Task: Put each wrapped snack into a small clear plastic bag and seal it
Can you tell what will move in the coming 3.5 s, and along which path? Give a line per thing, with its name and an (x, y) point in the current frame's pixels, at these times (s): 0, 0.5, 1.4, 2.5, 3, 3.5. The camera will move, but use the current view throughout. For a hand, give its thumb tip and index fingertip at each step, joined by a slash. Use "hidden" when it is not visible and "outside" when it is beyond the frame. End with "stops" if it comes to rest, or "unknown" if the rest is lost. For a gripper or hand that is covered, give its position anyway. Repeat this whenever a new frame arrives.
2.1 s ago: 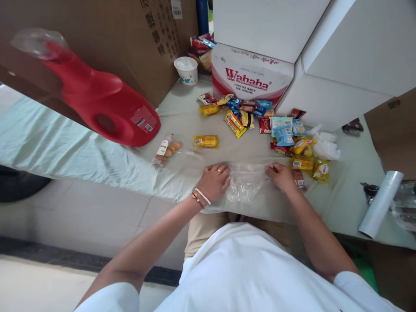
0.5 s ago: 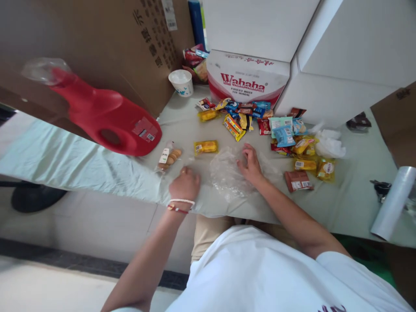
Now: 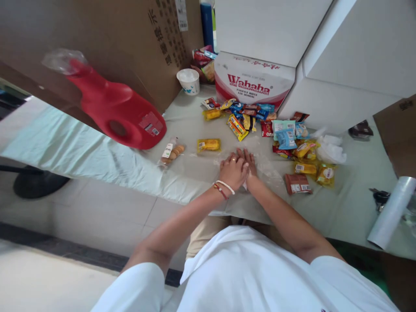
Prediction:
clear plastic film sheet: (250, 176) (237, 169) (248, 179) (255, 190) (252, 190) (256, 190)
white paper cup: (188, 81) (188, 81) (178, 77) (234, 144) (232, 148) (231, 152)
crumpled white plastic wad: (188, 76) (188, 76) (172, 70) (232, 138) (253, 132) (274, 125)
left hand: (248, 165)/(245, 165) (227, 158)/(222, 165) (235, 179)/(239, 165) (238, 203)/(240, 177) (239, 199)/(239, 168) (238, 200)/(242, 172)
right hand: (233, 166)/(232, 154) (242, 160)/(245, 149) (189, 89)/(188, 84) (236, 149)/(233, 140) unknown

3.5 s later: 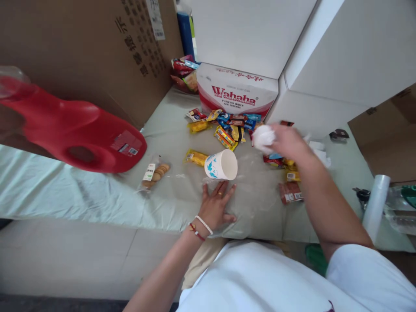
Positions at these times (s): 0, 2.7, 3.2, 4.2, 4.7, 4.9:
clear plastic film sheet: (250, 204) (243, 195) (245, 207) (242, 208) (239, 205) (242, 204)
crumpled white plastic wad: (263, 138) (290, 128) stops
pink translucent bowl: (185, 78) (173, 88) (189, 120) outside (385, 131) (370, 133)
bunch of assorted wrapped snacks: (185, 72) (178, 83) (203, 119) (215, 135) stops
left hand: (233, 217)/(234, 186) (235, 223)/(233, 188) (236, 226)/(234, 189) (222, 196)/(227, 197) (223, 206)/(224, 194) (226, 211)/(225, 193)
right hand: (264, 146)/(265, 134) (169, 100)/(173, 104) (204, 133)/(207, 134) outside unknown

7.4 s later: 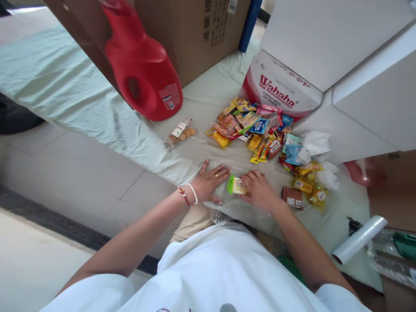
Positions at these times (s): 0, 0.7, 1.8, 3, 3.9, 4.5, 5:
clear plastic film sheet: (239, 192) (254, 192) (255, 185) (246, 188) (246, 177) (233, 177) (255, 184)
green-edged cracker packet: (239, 185) (246, 187) (245, 186) (241, 185) (240, 183) (233, 181) (247, 185)
left hand: (222, 202)/(232, 174) (217, 217)/(226, 198) (226, 192)/(227, 192) (215, 187)/(229, 183) (221, 172)/(218, 167) (217, 172)/(217, 171) (243, 188)/(248, 186)
right hand: (241, 195)/(240, 180) (266, 206)/(261, 207) (253, 185)/(249, 188) (253, 183)/(245, 182) (249, 168)/(243, 161) (241, 185)/(235, 181) (251, 192)/(243, 186)

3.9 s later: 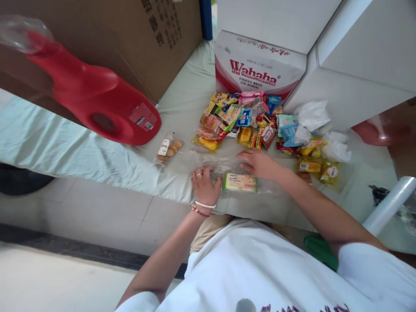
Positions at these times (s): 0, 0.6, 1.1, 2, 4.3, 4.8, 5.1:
clear plastic film sheet: (238, 180) (227, 182) (245, 184) (234, 182) hidden (370, 132) (370, 132)
green-edged cracker packet: (240, 182) (231, 182) (245, 184) (234, 182) hidden (370, 132) (370, 132)
clear plastic film sheet: (303, 135) (303, 135) (303, 135) (303, 135) (303, 135) (288, 142) (245, 180)
left hand: (218, 176)/(214, 171) (214, 177)/(214, 176) (243, 188)/(249, 184) (231, 181)/(226, 176) (217, 194)/(222, 189) (227, 198)/(228, 193) (244, 185)/(239, 179)
right hand: (245, 165)/(238, 159) (241, 184)/(234, 182) (252, 190)/(243, 185) (242, 178)/(237, 177) unknown

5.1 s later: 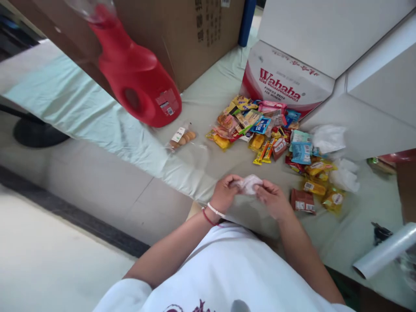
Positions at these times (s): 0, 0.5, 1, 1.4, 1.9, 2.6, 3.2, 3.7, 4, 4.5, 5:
clear plastic film sheet: (248, 185) (239, 187) (242, 186) (257, 189) (262, 183) (257, 187) (256, 199) (251, 193) (255, 196) (260, 184) (256, 188)
left hand: (246, 189)/(243, 182) (234, 177)/(227, 181) (239, 185)/(234, 189) (242, 187)/(238, 184) (235, 177)/(230, 180) (250, 177)/(243, 180) (235, 182)/(229, 183) (249, 204)/(255, 199) (245, 182)/(243, 166) (234, 191)/(234, 170) (233, 192)/(235, 172)
right hand: (253, 186)/(251, 189) (263, 181)/(262, 179) (247, 185)/(246, 184) (264, 183)/(263, 184) (279, 185)/(278, 184) (272, 203)/(269, 206) (276, 175)/(275, 178) (270, 179)/(266, 180) (276, 186)/(275, 189) (271, 138)/(270, 138) (247, 118)/(253, 120)

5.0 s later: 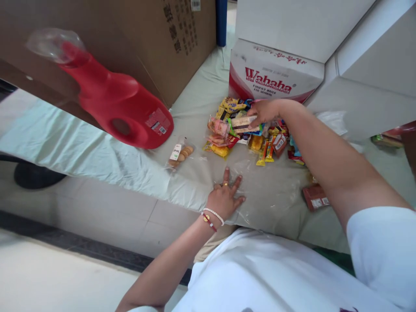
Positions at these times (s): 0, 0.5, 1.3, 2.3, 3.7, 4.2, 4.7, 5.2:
green-edged cracker packet: (245, 124) (254, 147) (271, 188) (263, 197) (278, 199) stops
clear plastic film sheet: (265, 191) (264, 191) (259, 203) (253, 205) (264, 205) (268, 201) (270, 192) (269, 191)
left hand: (242, 198)/(240, 177) (243, 200)/(240, 178) (242, 209)/(228, 188) (230, 199)/(227, 186) (237, 192)/(243, 186) (229, 219)/(248, 210) (238, 180)/(234, 173) (253, 179)/(248, 178)

